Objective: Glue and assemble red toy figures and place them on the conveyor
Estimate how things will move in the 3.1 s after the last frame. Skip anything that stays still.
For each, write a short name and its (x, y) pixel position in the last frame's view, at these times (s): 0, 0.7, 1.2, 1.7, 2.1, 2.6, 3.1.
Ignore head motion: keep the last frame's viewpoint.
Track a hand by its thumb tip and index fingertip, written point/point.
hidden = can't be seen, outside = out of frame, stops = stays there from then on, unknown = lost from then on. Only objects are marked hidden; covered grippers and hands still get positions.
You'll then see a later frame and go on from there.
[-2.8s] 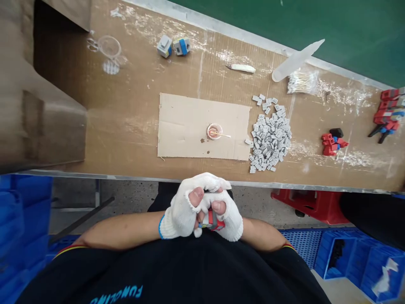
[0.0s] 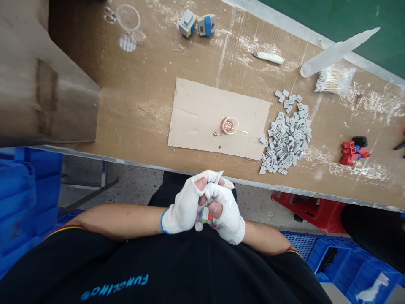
red toy figure with blue and grey end: (206, 216) (217, 209) (212, 219) (225, 180) (227, 193) (179, 192) (184, 193)
left hand: (209, 173)/(222, 185) (217, 166)/(224, 183) (214, 182)/(225, 189) (226, 226)/(218, 177) (221, 197)/(230, 182) unknown
right hand: (206, 205)/(200, 207) (214, 186)/(207, 204) (205, 199)/(202, 216) (267, 179)/(231, 162) (245, 214)/(231, 170) (182, 211)/(225, 175) (172, 225)/(204, 166)

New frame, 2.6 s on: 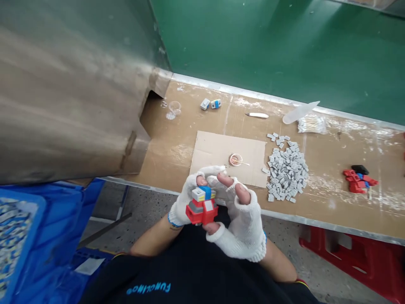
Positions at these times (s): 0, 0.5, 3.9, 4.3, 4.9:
red toy figure with blue and grey end: (202, 206) (204, 209) (402, 104) stops
red toy figure with blue and grey end: hidden hidden (182, 184) (211, 138) (208, 133)
right hand: (202, 226)/(231, 189) (197, 233)/(219, 183) (321, 172)/(295, 154) (258, 158)/(260, 158) (239, 157)/(238, 168)

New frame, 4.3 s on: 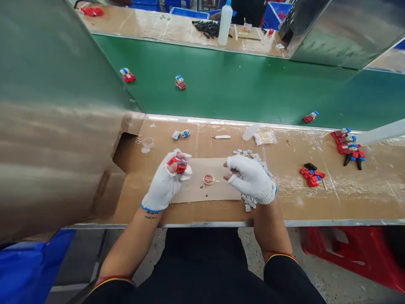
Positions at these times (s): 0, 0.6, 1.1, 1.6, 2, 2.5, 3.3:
left hand: (177, 161)/(179, 158) (168, 157)/(177, 155) (183, 167)/(176, 158) (193, 173)/(180, 162) (188, 171)/(177, 162) (182, 168)/(179, 162) (185, 163)/(176, 155)
right hand: (225, 174)/(226, 173) (211, 176)/(212, 186) (211, 177)/(216, 184) (208, 178)/(217, 182) (207, 179)/(217, 184) (209, 178)/(216, 185) (212, 177)/(212, 181)

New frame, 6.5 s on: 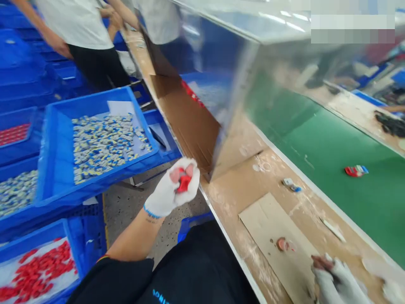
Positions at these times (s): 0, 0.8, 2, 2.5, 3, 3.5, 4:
red toy figure with blue and grey end: (183, 182) (284, 207) (282, 231) (281, 229) (280, 226) (284, 200) (289, 206)
cotton swab glue applicator: hidden (308, 250) (308, 245) (300, 246) (336, 270) (297, 251) (297, 251)
left hand: (182, 168)/(189, 177) (288, 221)/(291, 211) (290, 252)/(285, 237) unknown

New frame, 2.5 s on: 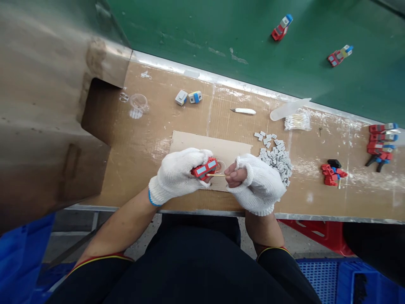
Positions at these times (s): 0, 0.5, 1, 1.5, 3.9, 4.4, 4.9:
red toy figure with blue and grey end: (203, 166) (201, 164) (181, 137) (188, 142) hidden (205, 217) (210, 218)
cotton swab glue applicator: (218, 175) (249, 171) (224, 171) stops
right hand: (215, 180)/(219, 186) (250, 167)/(252, 176) (260, 156)/(256, 156) (265, 138)/(258, 141) (213, 221)/(219, 234) (208, 223)/(213, 209) (209, 219)/(209, 209)

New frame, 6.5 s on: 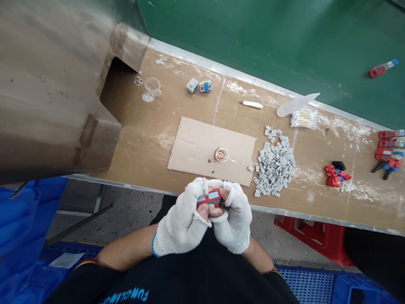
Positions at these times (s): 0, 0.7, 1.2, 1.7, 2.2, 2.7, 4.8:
red toy figure with blue and grey end: (209, 199) (208, 202) (216, 205) (210, 207) (213, 210) (206, 207) (211, 211)
left hand: (208, 205)/(218, 180) (208, 214)/(213, 186) (222, 216)/(226, 197) (218, 211)/(223, 203) (212, 235)/(225, 199) (207, 216)/(215, 198) (195, 211)/(206, 206)
right hand: (211, 209)/(214, 189) (212, 211)/(213, 192) (221, 213)/(220, 197) (211, 206)/(227, 225) (205, 208)/(214, 210) (202, 206)/(214, 215) (221, 229)/(223, 211)

